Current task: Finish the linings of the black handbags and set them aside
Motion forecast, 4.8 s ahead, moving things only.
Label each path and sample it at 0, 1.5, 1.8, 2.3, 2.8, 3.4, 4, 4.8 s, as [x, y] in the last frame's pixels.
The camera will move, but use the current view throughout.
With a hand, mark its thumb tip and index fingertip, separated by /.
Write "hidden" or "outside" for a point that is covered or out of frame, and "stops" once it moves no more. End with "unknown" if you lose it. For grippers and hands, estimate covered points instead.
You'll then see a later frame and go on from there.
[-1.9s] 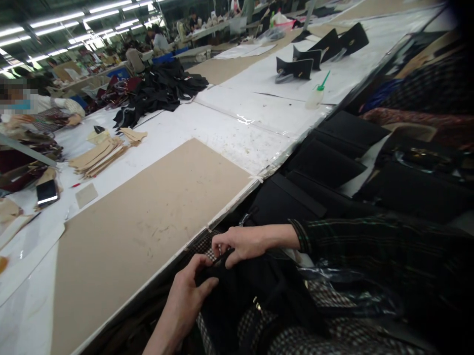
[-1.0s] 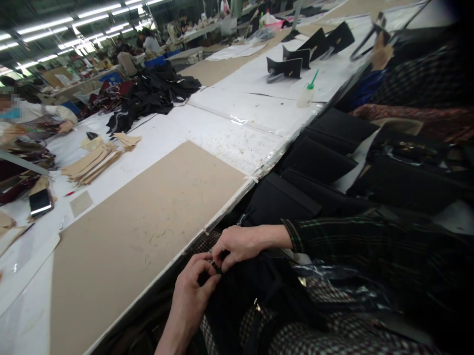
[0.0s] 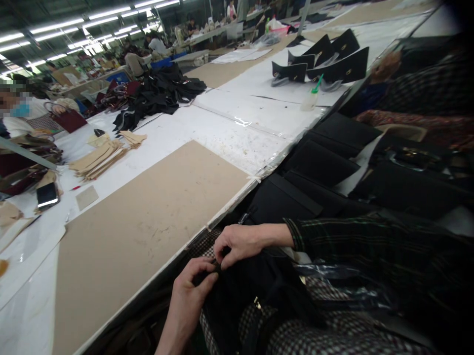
left hand: [216, 274]/[214, 271] [215, 279]/[215, 275] [213, 273]/[216, 275] [213, 274]/[215, 276] [215, 276]/[214, 279] [217, 272]/[214, 272] [214, 267]/[211, 275] [216, 265]/[207, 262]
right hand: [225, 270]/[221, 266] [220, 266]/[221, 261] [226, 271]/[221, 261] [226, 266]/[223, 262] [224, 276]/[221, 267] [220, 271]/[216, 269] [227, 264]/[218, 258] [236, 265]/[226, 259]

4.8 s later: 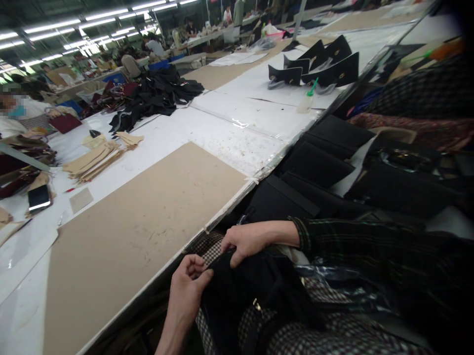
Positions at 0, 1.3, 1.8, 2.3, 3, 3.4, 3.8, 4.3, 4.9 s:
black handbag: [248, 294] [245, 309] [246, 304] [244, 304] [239, 331] [223, 345] [220, 347] [225, 329] [224, 332]
left hand: [213, 269]/[204, 265] [210, 309]/[214, 292] [208, 285]/[214, 285] [212, 287]/[221, 291] outside/[204, 327] outside/[189, 353] outside unknown
right hand: [234, 268]/[225, 262] [216, 285]/[209, 282] [215, 280]/[205, 278] [215, 289]/[213, 283] [213, 291]/[204, 293] [207, 305]/[198, 312] [209, 306]/[202, 306] [231, 297]/[221, 291] [227, 297]/[226, 293]

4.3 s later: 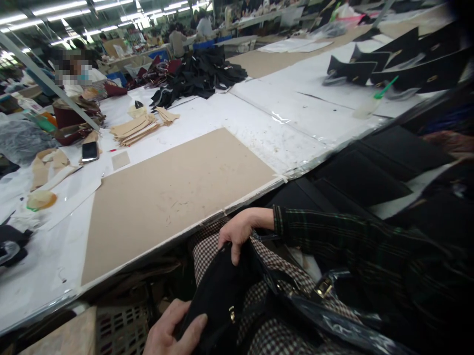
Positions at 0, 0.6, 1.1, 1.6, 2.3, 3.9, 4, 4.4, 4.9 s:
black handbag: [233, 293] [232, 295] [223, 293] [224, 298] [222, 307] [225, 298] [226, 298] [230, 300] [228, 304]
right hand: [245, 269]/[233, 264] [241, 268]/[238, 267] [233, 266]/[226, 268] [226, 270]/[216, 273] [208, 280]/[208, 279] [218, 271]/[210, 264] [219, 269]/[210, 262] [220, 263]/[215, 261] [214, 279]/[209, 274]

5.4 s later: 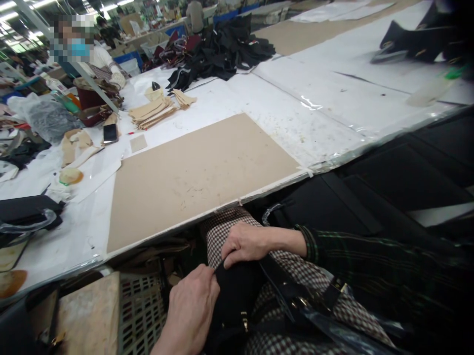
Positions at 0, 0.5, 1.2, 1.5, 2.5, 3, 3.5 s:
black handbag: [246, 301] [238, 301] [252, 290] [287, 286] [281, 280] [278, 278] [283, 282]
left hand: [211, 275]/[216, 286] [191, 316]/[201, 313] [250, 251]/[249, 245] [251, 265]/[249, 270] [258, 257]/[264, 263] [256, 257]/[252, 269] [257, 257]/[254, 263]
right hand: [225, 268]/[225, 266] [227, 266]/[227, 265] [300, 314]/[267, 237] [339, 279]/[291, 243] [313, 277]/[297, 270] [306, 265]/[309, 273] [319, 279]/[307, 277]

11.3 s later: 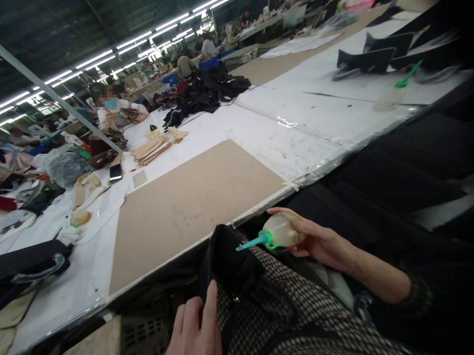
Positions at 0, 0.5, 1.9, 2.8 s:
black handbag: [236, 276] [234, 266] [227, 254] [222, 255]
glue bottle with green nozzle: [280, 232] [282, 232] [248, 199] [234, 203]
left hand: [201, 308]/[212, 282] [203, 286]/[208, 263] [203, 261]/[209, 244] [192, 258]/[195, 246]
right hand: [293, 222]/[272, 212] [291, 214]/[269, 217] [248, 197]/[244, 189] [229, 212]/[232, 192]

